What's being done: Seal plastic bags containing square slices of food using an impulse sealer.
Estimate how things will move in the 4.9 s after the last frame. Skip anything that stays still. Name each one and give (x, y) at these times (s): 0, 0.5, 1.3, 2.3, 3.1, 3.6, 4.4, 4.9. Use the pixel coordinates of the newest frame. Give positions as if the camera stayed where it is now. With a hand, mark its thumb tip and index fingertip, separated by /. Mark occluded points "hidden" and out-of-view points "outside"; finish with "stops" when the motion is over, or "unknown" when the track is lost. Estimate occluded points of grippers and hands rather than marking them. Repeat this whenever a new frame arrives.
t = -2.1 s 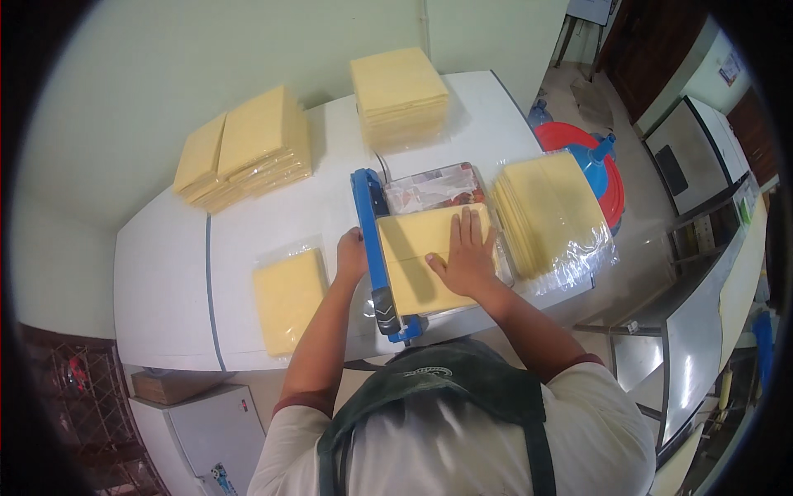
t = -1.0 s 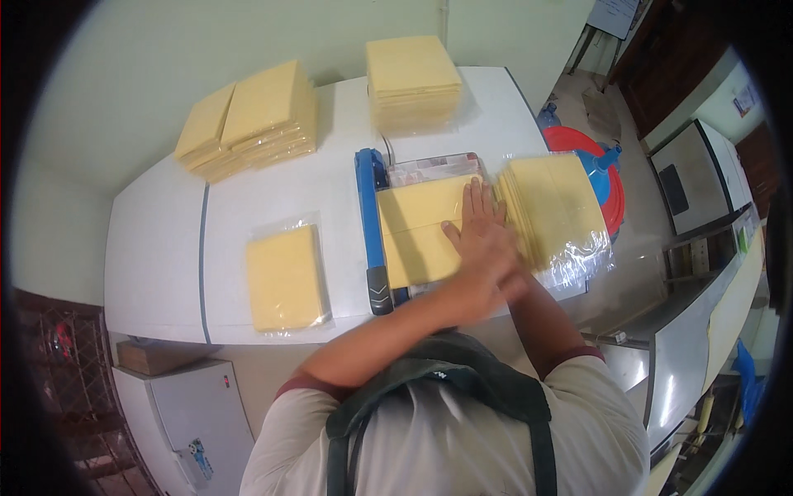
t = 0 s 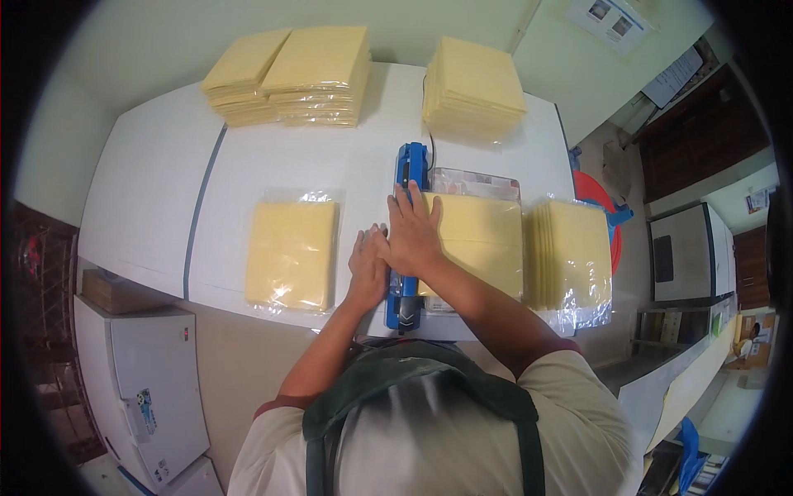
plastic bag of yellow square slices: (470, 246) (471, 246) (459, 284) (294, 250) stops
plastic bag of yellow square slices: (579, 255) (579, 255) (579, 255) (579, 255) (586, 263) (518, 263) (455, 259) (453, 245)
left hand: (384, 252)/(381, 227) (350, 253)/(364, 239) (442, 318)/(455, 321) (259, 257)/(261, 244) (370, 213)/(366, 199) (381, 208)/(384, 197) (397, 200)/(387, 210) (387, 182)/(378, 198)
right hand: (377, 227)/(396, 196) (376, 230)/(386, 205) (481, 238)/(486, 242) (330, 281)/(347, 255) (576, 307)/(577, 307) (521, 180)/(510, 172) (460, 239)/(494, 214) unknown

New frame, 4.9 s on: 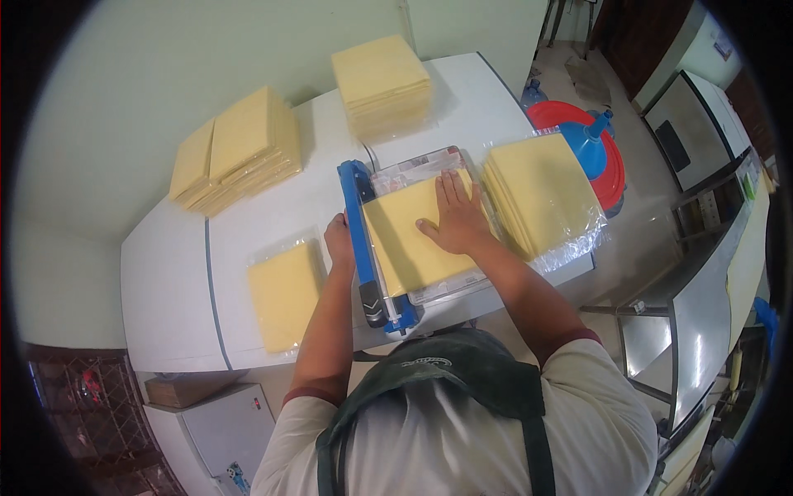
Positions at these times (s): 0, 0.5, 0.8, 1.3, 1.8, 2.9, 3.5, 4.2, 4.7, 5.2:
plastic bag of yellow square slices: (426, 233) (426, 232) (432, 233) (438, 231) (436, 231) (434, 234) (317, 335) (290, 295) (283, 297) (283, 297)
left hand: (344, 205)/(346, 222) (495, 276)/(485, 235) (420, 229)/(383, 203) (395, 264)/(378, 233) (338, 278)/(338, 258) (448, 291)/(469, 296) (297, 338)/(295, 315) (262, 317)/(257, 303) (319, 252)/(308, 238) (349, 227)/(351, 214)

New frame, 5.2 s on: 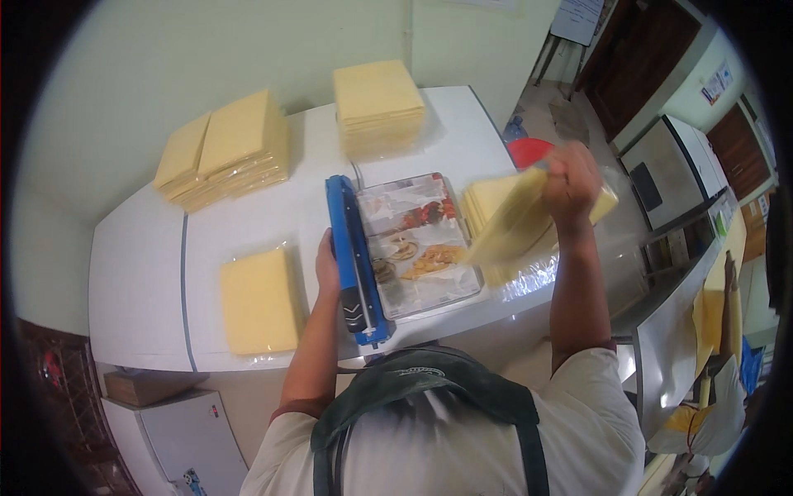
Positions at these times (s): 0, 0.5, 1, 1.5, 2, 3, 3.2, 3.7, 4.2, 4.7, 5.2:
plastic bag of yellow square slices: (517, 221) (429, 256) (412, 263) (406, 261) (409, 265) (406, 252) (413, 252) stops
left hand: (331, 238)/(334, 227) (323, 230)/(333, 227) (344, 231)/(342, 245) (346, 310)/(346, 321) (354, 306)/(354, 312) (322, 216)/(322, 219) (287, 207)/(293, 175) (396, 244)/(368, 218) (364, 277)/(357, 251) (322, 282)/(323, 262) (333, 306)/(349, 284)
right hand: (551, 161)/(546, 163) (415, 228)/(447, 200) (409, 257)/(426, 219) (440, 327)/(451, 334) (435, 331)/(441, 340) (409, 248)/(433, 209) (425, 241)/(449, 204) (424, 245)/(446, 206) (325, 252)/(337, 222) (329, 260)/(340, 228) (329, 262)/(332, 236)

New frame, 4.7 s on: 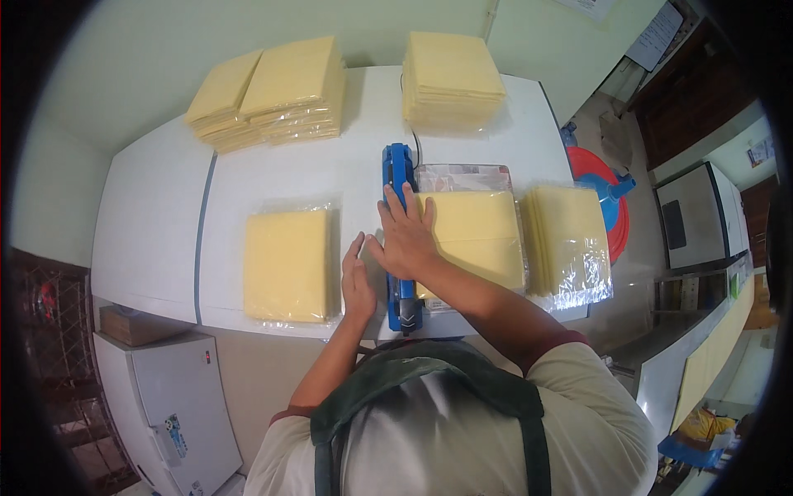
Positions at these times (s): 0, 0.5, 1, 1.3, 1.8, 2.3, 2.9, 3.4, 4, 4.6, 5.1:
plastic bag of yellow square slices: (467, 243) (467, 243) (465, 242) (460, 295) (293, 289) (294, 259) (282, 264) stops
plastic bag of yellow square slices: (574, 241) (574, 241) (574, 241) (574, 241) (574, 241) (574, 241) (574, 242) (595, 243) (472, 240) (456, 249) (456, 233)
left hand: (358, 257)/(361, 235) (382, 296)/(398, 272) (462, 316)/(472, 319) (449, 319)/(460, 315) (266, 284)/(267, 266) (256, 265)/(259, 257) (342, 219)/(338, 199) (363, 205)/(372, 196) (360, 203)/(374, 199) (387, 204)/(385, 213) (374, 211)/(368, 227)
right hand: (371, 235)/(386, 201) (370, 237)/(376, 209) (450, 172)/(451, 171) (493, 252)/(499, 256) (332, 283)/(342, 261) (324, 272)/(351, 254) (551, 299)/(559, 293) (641, 240)/(631, 243) (456, 209)/(492, 186) (461, 247)/(491, 211) (480, 215)/(503, 184)

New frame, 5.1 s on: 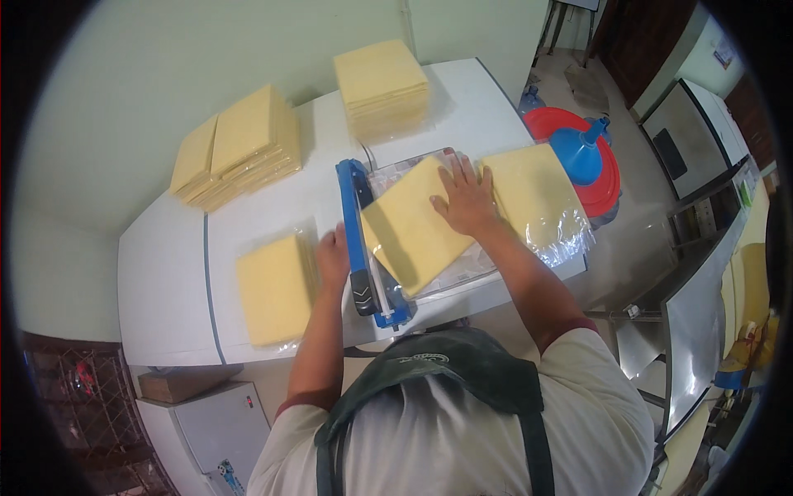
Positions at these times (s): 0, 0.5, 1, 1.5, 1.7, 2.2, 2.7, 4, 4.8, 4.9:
plastic bag of yellow square slices: (419, 226) (410, 242) (411, 247) (409, 221) (415, 237) (415, 232) (414, 231) (417, 230) stops
left hand: (340, 229)/(341, 244) (368, 305)/(371, 311) (372, 289)/(365, 300) (370, 270)/(366, 283) (374, 289)/(366, 293) (342, 207)/(346, 213) (336, 212)/(339, 215) (395, 244)/(366, 218) (350, 265)/(344, 245) (339, 269)/(336, 250)
right hand: (433, 202)/(447, 165) (449, 298)/(454, 311) (453, 288)/(456, 301) (453, 279)/(455, 291) (452, 301)/(456, 312) (418, 226)/(431, 184) unknown

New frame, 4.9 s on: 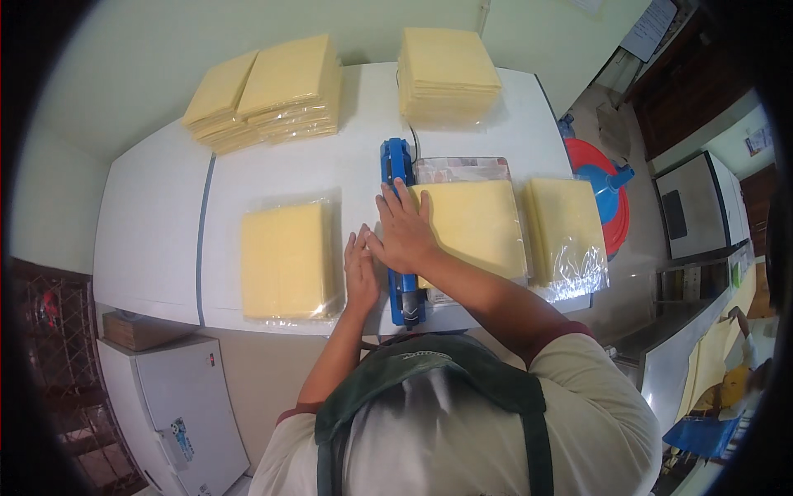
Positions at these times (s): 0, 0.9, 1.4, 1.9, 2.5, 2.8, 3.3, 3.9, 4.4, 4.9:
plastic bag of yellow square slices: (467, 233) (467, 233) (470, 287) (295, 288) (286, 258) stops
plastic bag of yellow square slices: (567, 233) (567, 233) (567, 233) (567, 233) (567, 233) (567, 233) (571, 230) (462, 250) (450, 243) (452, 248)
left hand: (366, 249)/(366, 228) (471, 319)/(482, 319) (439, 303)/(450, 300) (259, 284)/(254, 256) (242, 267)/(243, 256) (265, 247)/(258, 230) (363, 208)/(369, 197) (370, 204)/(377, 195) (389, 204)/(383, 216) (382, 293)/(385, 299)
right hand: (370, 230)/(385, 195) (394, 200)/(385, 174) (494, 247)/(491, 250) (328, 284)/(336, 260) (346, 318)/(356, 293) (544, 292)/(559, 285) (579, 273)/(578, 273) (449, 179)/(448, 158) (430, 236)/(448, 193) (509, 239)/(523, 234)

